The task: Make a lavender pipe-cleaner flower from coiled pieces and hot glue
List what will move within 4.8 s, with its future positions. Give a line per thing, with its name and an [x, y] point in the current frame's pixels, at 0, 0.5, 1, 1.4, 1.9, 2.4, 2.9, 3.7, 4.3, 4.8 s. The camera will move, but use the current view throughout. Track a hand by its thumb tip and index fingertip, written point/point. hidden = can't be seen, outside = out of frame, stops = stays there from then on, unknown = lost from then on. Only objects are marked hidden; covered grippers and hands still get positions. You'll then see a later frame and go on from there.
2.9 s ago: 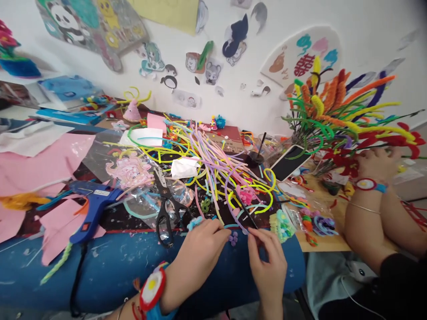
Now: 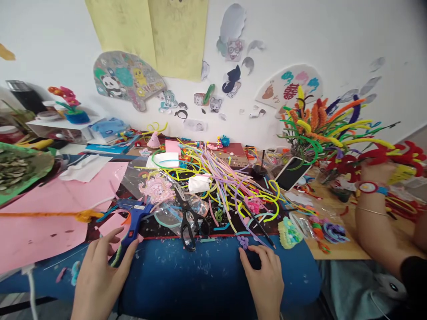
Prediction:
blue hot glue gun: [136, 218] [136, 218] [136, 218] [136, 218] [136, 218] [136, 218] [136, 218] [136, 218] [119, 209] [175, 265]
lavender pipe-cleaner coil: hidden hidden [214, 291] [209, 307] outside outside outside hidden hidden [74, 309]
left hand: [137, 240]/[125, 226] [153, 251]/[150, 241] [211, 294]/[224, 289] [192, 304]/[203, 302] outside outside outside [84, 265]/[94, 260] [107, 242]/[112, 235] [61, 310]/[71, 309]
right hand: [242, 250]/[250, 250] [247, 249]/[250, 254] [211, 292]/[212, 296] [202, 309]/[195, 309] outside outside outside [117, 241]/[126, 245] [106, 230]/[112, 224] [172, 283]/[163, 298]

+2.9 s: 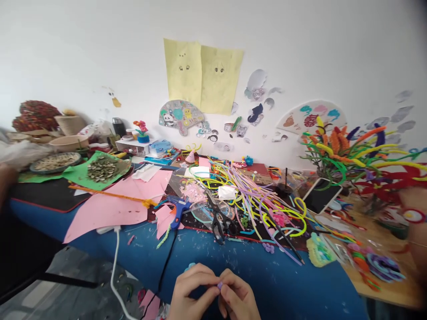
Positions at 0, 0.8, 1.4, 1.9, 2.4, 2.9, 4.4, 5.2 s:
blue hot glue gun: [179, 209] [179, 209] [173, 197] [214, 239] [215, 248] [217, 258] [243, 253] [242, 250]
lavender pipe-cleaner coil: [220, 286] hidden hidden [165, 236] [172, 254] [184, 286] hidden [199, 271]
left hand: [219, 289]/[221, 285] [157, 225]/[159, 226] [164, 220]/[165, 217] [160, 235]/[163, 237] unknown
right hand: [222, 286]/[217, 294] [174, 217]/[176, 224] [168, 207]/[170, 206] [215, 246]/[207, 257] unknown

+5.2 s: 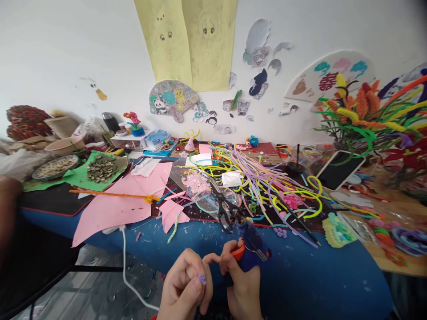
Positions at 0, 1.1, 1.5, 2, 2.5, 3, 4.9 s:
blue hot glue gun: [252, 244] [239, 242] [238, 256] [260, 257] [278, 266] [280, 270] hidden
lavender pipe-cleaner coil: [202, 279] [194, 287] [195, 285] [205, 270] [235, 267] [247, 265] [270, 255]
left hand: [198, 273]/[199, 282] [190, 282]/[192, 288] [191, 279]/[193, 287] [200, 263]/[203, 272] [233, 258]/[232, 265] [249, 260]/[248, 266] [266, 256]/[270, 257]
right hand: [225, 249]/[228, 254] [215, 250]/[213, 245] [211, 262]/[212, 260] [237, 256]/[232, 265] [256, 265]/[257, 272] [252, 266]/[249, 268] unknown

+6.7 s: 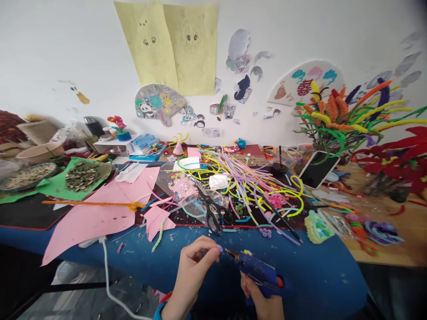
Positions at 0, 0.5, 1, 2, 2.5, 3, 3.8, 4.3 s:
blue hot glue gun: [259, 269] [259, 271] [257, 268] [253, 262] [260, 272] [249, 259] [215, 234] [206, 224]
lavender pipe-cleaner coil: [220, 249] [220, 250] [221, 250] [218, 257] [232, 277] [230, 277] [226, 278] [217, 260]
left hand: [220, 246]/[221, 255] [220, 249]/[222, 254] [220, 249]/[222, 255] [217, 254]/[218, 264] [231, 273]/[230, 281] [251, 316]/[255, 313] [227, 273]/[225, 281] [218, 256]/[215, 264]

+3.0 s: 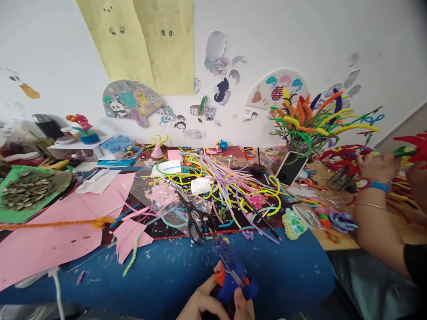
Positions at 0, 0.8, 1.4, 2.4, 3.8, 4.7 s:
blue hot glue gun: [232, 271] [196, 247] [186, 236] [257, 269] [274, 271] [238, 275]
lavender pipe-cleaner coil: [212, 295] [208, 297] [198, 277] [184, 260] hidden [209, 286]
lavender pipe-cleaner coil: hidden hidden [240, 237] [240, 237] hidden [211, 284]
left hand: outside [208, 293]/[207, 300] [198, 273]/[197, 281] [183, 258]/[184, 264] [237, 240]/[240, 241] [211, 286]/[212, 284]
right hand: [236, 287]/[223, 266] [246, 242]/[243, 238] [242, 246]/[243, 238] [250, 279]/[234, 274] [266, 274]/[253, 269] [214, 281]/[219, 287]

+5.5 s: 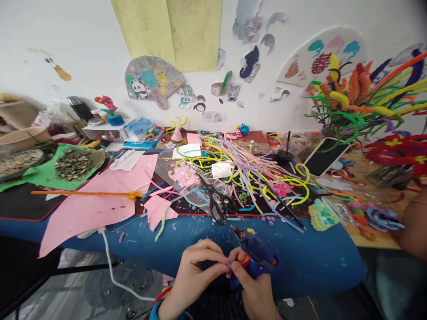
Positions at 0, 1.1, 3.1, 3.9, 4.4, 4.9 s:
blue hot glue gun: [256, 254] [254, 271] hidden hidden [254, 271] [253, 271]
lavender pipe-cleaner coil: [229, 265] [207, 255] [208, 254] [209, 254] stops
lavender pipe-cleaner coil: [230, 264] [209, 254] [210, 253] [211, 253] [212, 256] [212, 257]
left hand: [229, 265]/[230, 263] [205, 251]/[207, 255] [206, 252]/[208, 256] [207, 252]/[209, 257] stops
right hand: [232, 259]/[235, 266] [235, 262]/[242, 278] unknown

